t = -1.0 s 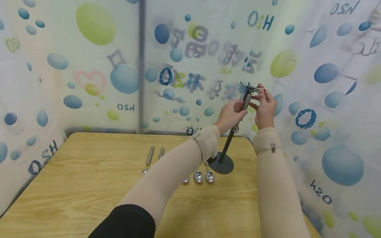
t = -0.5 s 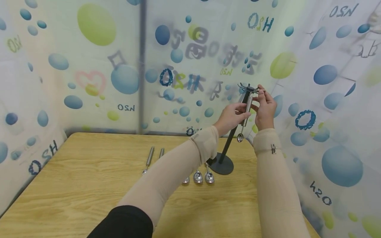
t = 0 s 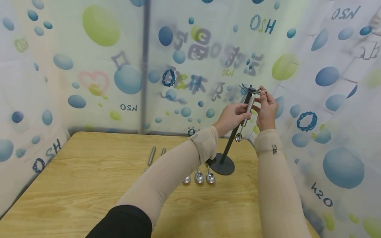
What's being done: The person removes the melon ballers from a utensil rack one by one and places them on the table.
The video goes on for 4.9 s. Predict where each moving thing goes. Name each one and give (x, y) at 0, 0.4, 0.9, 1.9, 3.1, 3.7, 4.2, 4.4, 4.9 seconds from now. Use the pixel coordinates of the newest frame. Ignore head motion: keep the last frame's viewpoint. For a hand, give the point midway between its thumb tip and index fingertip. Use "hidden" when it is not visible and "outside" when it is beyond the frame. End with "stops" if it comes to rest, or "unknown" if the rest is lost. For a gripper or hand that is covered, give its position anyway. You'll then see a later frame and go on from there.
small steel melon baller: (246, 118) (243, 118) (235, 120) (214, 122) (190, 130) (182, 131) (178, 132) (176, 133) (169, 136)
left hand: (249, 109) (246, 110) (238, 112) (216, 118) (192, 123) (184, 123) (180, 125) (177, 125) (169, 128)

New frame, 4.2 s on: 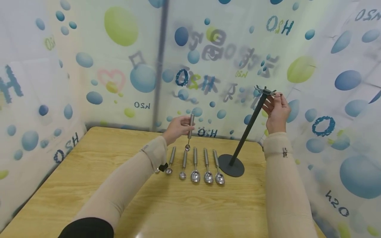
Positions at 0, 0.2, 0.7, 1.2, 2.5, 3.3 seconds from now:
small steel melon baller: (190, 132) (188, 132) (181, 135) (171, 139) (152, 154) (152, 156)
left hand: (192, 124) (189, 124) (181, 126) (171, 130) (152, 148) (150, 146)

